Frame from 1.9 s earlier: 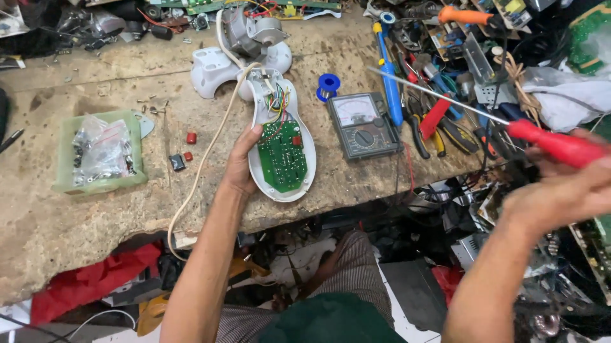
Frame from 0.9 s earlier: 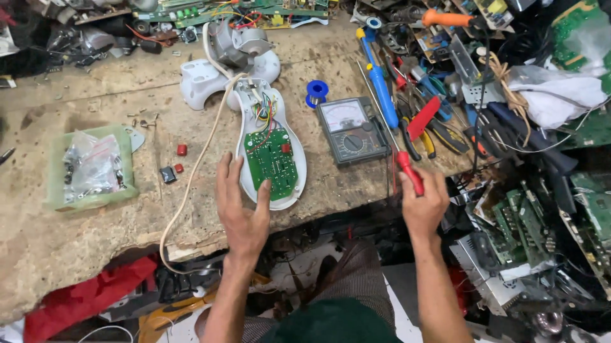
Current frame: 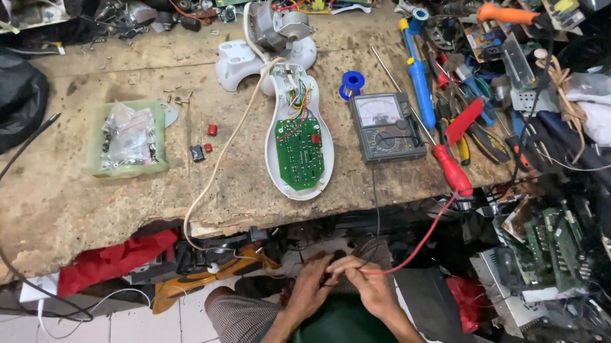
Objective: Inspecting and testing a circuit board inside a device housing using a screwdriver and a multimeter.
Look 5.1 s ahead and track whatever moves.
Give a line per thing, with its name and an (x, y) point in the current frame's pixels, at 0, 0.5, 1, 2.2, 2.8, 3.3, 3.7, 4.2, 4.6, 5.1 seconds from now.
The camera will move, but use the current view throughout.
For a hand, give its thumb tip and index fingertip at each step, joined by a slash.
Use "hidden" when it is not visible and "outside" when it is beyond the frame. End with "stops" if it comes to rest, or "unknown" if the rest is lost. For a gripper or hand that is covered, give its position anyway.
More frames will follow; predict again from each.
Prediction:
red multimeter probe: (367, 272) (355, 283) (353, 241) (336, 187) (330, 185) (330, 189) (330, 188) (332, 187) (336, 189) (340, 253)
black multimeter probe: hidden (338, 275) (239, 285) (274, 215) (274, 214) (274, 213) (274, 216) (267, 221) (272, 209) (333, 208)
left hand: (338, 280)/(330, 260) (343, 286)/(334, 279) (255, 267)/(248, 230) (282, 181)/(276, 162) (282, 182)/(276, 163) (283, 182)/(276, 162) (283, 187)/(272, 163) (283, 192)/(271, 192) (295, 186)/(292, 179) (311, 217)/(302, 213)
right hand: (348, 267)/(335, 275) (347, 285)/(338, 280) (340, 245)/(347, 239) (322, 182)/(319, 181) (318, 184)/(314, 181) (317, 185)/(314, 183) (317, 185)/(313, 183) (319, 184)/(316, 182) (324, 184)/(320, 180) (327, 259)/(323, 245)

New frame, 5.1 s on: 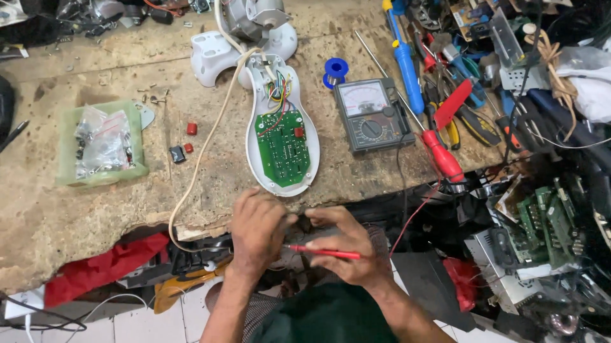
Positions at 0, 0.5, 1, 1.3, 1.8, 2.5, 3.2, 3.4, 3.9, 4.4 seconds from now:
red multimeter probe: (326, 252) (362, 211) (338, 206) (305, 209) stops
black multimeter probe: (316, 205) (377, 200) (358, 199) (325, 206) stops
left hand: (294, 216)/(285, 212) (260, 190)/(233, 167) (279, 183)/(272, 159) (275, 184)/(269, 159) stops
right hand: (312, 259)/(308, 244) (347, 208)/(349, 197) (322, 199)/(323, 189) (292, 203)/(294, 191) stops

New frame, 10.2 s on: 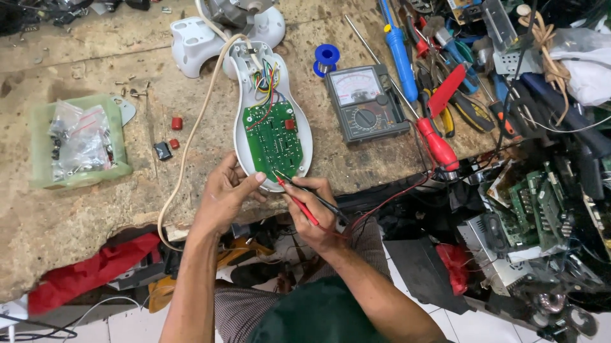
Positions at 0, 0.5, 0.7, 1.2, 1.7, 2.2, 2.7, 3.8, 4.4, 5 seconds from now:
red multimeter probe: (299, 202) (299, 202) (299, 201) (298, 191) (293, 193) (295, 192) stops
black multimeter probe: (317, 197) (317, 196) (318, 196) (316, 187) (311, 187) (313, 186) stops
right hand: (286, 193)/(286, 186) (287, 192)/(286, 184) (287, 193)/(287, 185) (284, 184)/(285, 175) stops

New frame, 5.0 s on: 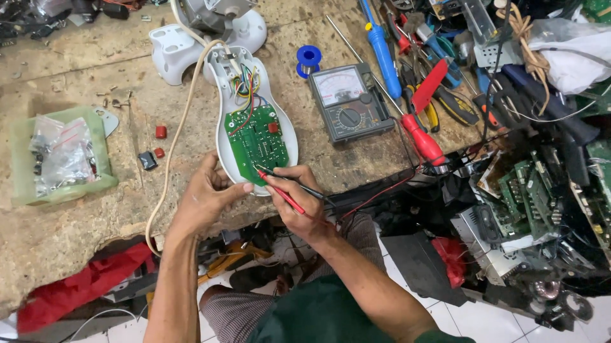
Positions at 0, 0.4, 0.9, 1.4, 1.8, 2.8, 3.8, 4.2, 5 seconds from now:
white device housing with green circuit board: (250, 116) (249, 117) (247, 116) (241, 116) (244, 114) (243, 114) (238, 118) stops
left hand: (251, 191)/(233, 155) (253, 188)/(235, 155) (253, 188)/(235, 156) (254, 185)/(235, 155) (253, 187)/(235, 156) (255, 184)/(237, 151) (255, 186)/(234, 150) (248, 179)/(232, 147) (239, 171)/(228, 143)

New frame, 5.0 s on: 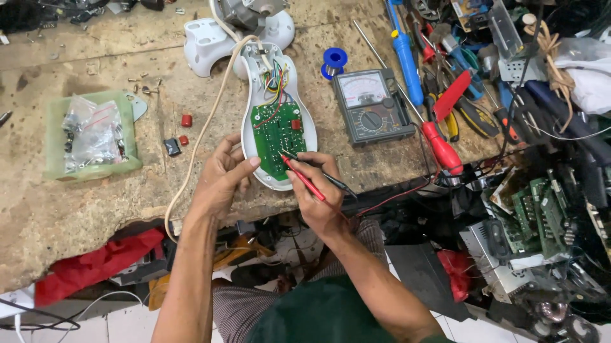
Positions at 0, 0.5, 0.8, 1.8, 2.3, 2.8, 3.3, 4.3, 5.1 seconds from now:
red multimeter probe: (305, 180) (294, 181) (294, 180) (394, 251) hidden hidden hidden hidden hidden
beige power cord: (181, 189) (181, 189) (181, 189) (181, 189) (177, 198) (174, 226) (180, 241) (190, 255) (216, 243)
left hand: (262, 164)/(253, 137) (260, 160)/(256, 136) (258, 160)/(249, 130) (221, 198)/(208, 187) (226, 249)/(216, 241) (223, 265)/(240, 265) (181, 282)/(199, 283) (315, 286)/(329, 276) (297, 235)/(297, 248)
right hand: (291, 170)/(291, 159) (282, 170)/(283, 160) (282, 170)/(282, 162) (387, 254)/(391, 249) (329, 262)/(332, 245) (256, 283)/(248, 277) (363, 233)/(363, 226) (352, 245)/(353, 242) (292, 313)/(279, 313)

